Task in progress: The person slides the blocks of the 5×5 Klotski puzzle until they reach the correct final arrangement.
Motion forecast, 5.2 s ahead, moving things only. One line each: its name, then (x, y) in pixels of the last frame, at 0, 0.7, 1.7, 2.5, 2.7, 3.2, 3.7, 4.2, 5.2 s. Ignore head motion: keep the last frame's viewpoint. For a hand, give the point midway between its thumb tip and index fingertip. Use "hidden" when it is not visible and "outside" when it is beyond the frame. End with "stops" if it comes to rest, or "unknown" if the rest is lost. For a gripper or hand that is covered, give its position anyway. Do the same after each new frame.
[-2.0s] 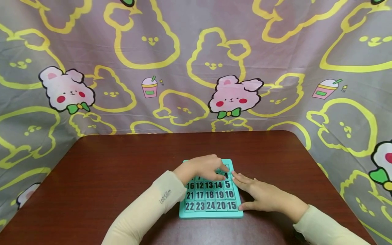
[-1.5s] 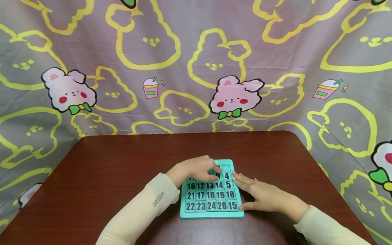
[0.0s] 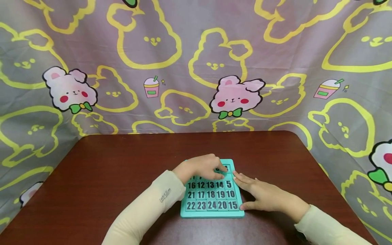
number 5 tile: (228, 184) (228, 184) (227, 175) stops
number 10 tile: (230, 194) (230, 194) (230, 194) (230, 194) (230, 194) (231, 192) (229, 184) stops
number 15 tile: (233, 205) (233, 205) (233, 205) (233, 205) (233, 205) (233, 205) (233, 205) (233, 205) (231, 195)
left hand: (227, 176) (229, 185) (228, 182) (231, 193) (232, 197) (231, 196) (229, 189) (231, 204) (229, 204)

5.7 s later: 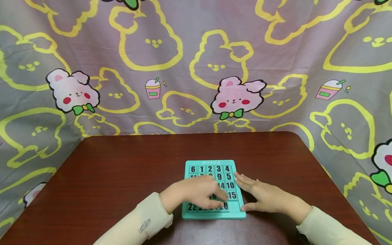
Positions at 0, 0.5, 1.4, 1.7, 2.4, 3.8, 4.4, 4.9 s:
number 20 tile: (224, 207) (225, 206) (234, 205) stops
number 23 tile: (203, 209) hidden hidden hidden hidden (212, 206) stops
number 24 tile: hidden hidden hidden (213, 206) (223, 206) stops
left hand: (226, 205) (225, 216) (221, 212) (209, 213) (220, 215) (210, 215) (197, 211) (190, 215)

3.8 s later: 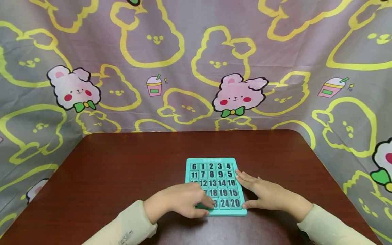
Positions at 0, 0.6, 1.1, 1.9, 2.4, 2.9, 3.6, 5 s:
number 16 tile: (194, 182) (194, 182) (194, 182) (194, 182) (194, 182) (194, 182) (194, 182) (194, 193)
number 21 tile: hidden (194, 193) (194, 193) (194, 193) (194, 193) (194, 200) (193, 204) (193, 204)
number 22 tile: (193, 204) (193, 204) (195, 204) (204, 203) stops
left hand: (211, 212) (198, 209) (191, 213) (195, 204) (193, 201) (192, 207) (192, 202) (193, 201)

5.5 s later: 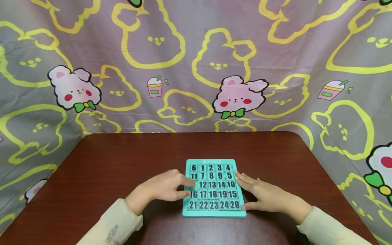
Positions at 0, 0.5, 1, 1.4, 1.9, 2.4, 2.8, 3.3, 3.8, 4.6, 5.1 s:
number 1 tile: (202, 168) (202, 168) (202, 168) (202, 168) (202, 168) (202, 168) (202, 168) (202, 168) (202, 168) (194, 168) hidden
number 6 tile: (194, 167) (194, 167) (194, 167) (194, 167) (194, 167) (193, 171) (193, 176) (194, 176) (194, 176) (194, 176) hidden
number 11 tile: (194, 176) (193, 177) (194, 184) stops
left hand: (193, 191) (195, 188) (194, 196) (193, 193) (196, 176) (196, 178) (195, 184) (197, 181) (207, 175) (197, 175) (211, 174)

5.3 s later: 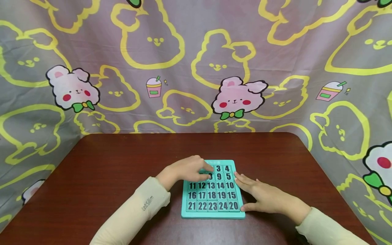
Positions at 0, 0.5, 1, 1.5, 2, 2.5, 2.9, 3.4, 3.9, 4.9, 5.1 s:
number 3 tile: (218, 168) (218, 168) (218, 168) (218, 168) (214, 168) (210, 168) hidden hidden hidden hidden hidden
left hand: (213, 176) (207, 175) (205, 176) (219, 176) (217, 177) (213, 177) (223, 178) (230, 178) (221, 178) (230, 186) (228, 182)

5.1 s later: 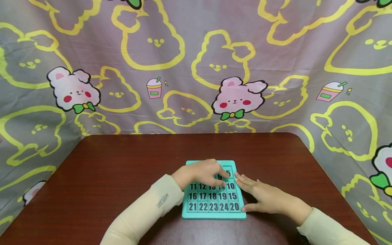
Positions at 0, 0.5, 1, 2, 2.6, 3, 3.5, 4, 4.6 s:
number 10 tile: (230, 186) (230, 186) (230, 186) (229, 177) stops
number 15 tile: (232, 196) (232, 196) (232, 196) (232, 196) (232, 196) (233, 195) (232, 193) (230, 186) (231, 186)
left hand: (229, 183) (229, 178) (233, 194) (229, 186) (232, 198) (234, 206) (233, 202) (231, 193) (233, 199)

